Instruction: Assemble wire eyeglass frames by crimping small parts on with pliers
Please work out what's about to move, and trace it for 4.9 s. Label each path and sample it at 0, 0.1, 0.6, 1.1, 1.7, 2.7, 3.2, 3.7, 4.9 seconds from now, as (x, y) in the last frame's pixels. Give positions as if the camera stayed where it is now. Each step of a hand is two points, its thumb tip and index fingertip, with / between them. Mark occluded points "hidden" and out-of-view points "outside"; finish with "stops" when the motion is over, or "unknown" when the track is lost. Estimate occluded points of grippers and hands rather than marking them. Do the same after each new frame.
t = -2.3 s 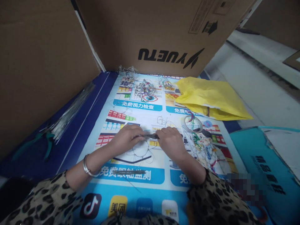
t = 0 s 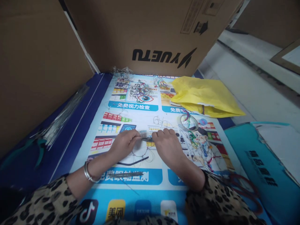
thin wire eyeglass frame: (142, 139) (142, 139) (142, 140) (142, 141) (142, 142) (138, 144) (138, 146) (138, 146) (135, 138)
left hand: (139, 137)/(139, 139) (139, 137)/(140, 139) (137, 138)/(140, 140) (135, 139)/(141, 142) (137, 140)/(142, 140) (135, 138)/(137, 139) (134, 143)/(139, 142) (131, 148)/(138, 146) (133, 131)/(129, 135)

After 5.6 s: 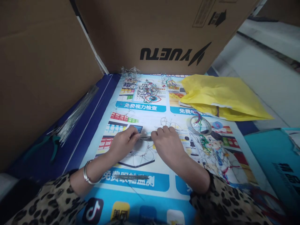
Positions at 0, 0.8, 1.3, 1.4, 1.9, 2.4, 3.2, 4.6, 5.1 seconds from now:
dark needle-nose pliers: (148, 139) (148, 138) (151, 136) (159, 139) (155, 141) (152, 139) (150, 130) (163, 146) (160, 144)
left hand: (139, 135)/(137, 138) (139, 136)/(139, 139) (140, 137)/(137, 140) (138, 136)/(135, 140) (139, 141)/(139, 142) (141, 144)/(146, 139) (134, 141)/(136, 142) (134, 145)/(134, 147) (134, 144)/(136, 144)
right hand: (158, 139)/(157, 138) (157, 138)/(156, 138) (162, 137)/(160, 137) (166, 139)/(164, 140) (166, 141)/(164, 143) (163, 138)/(162, 141) (159, 129)/(158, 130) (167, 148)/(172, 149) (161, 147)/(169, 148)

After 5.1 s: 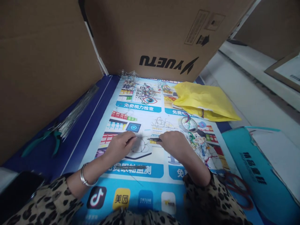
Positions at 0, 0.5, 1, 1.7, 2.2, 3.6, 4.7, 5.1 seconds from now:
dark needle-nose pliers: (157, 139) (155, 141) (156, 138) (150, 134) (144, 137) (146, 137) (144, 135) (143, 137)
right hand: (158, 141)/(164, 143) (160, 140)/(162, 144) (161, 138)/(164, 141) (159, 133)/(157, 135) (153, 136)/(152, 137) (155, 134)/(155, 137) (146, 139)/(151, 135) (145, 141)/(151, 138)

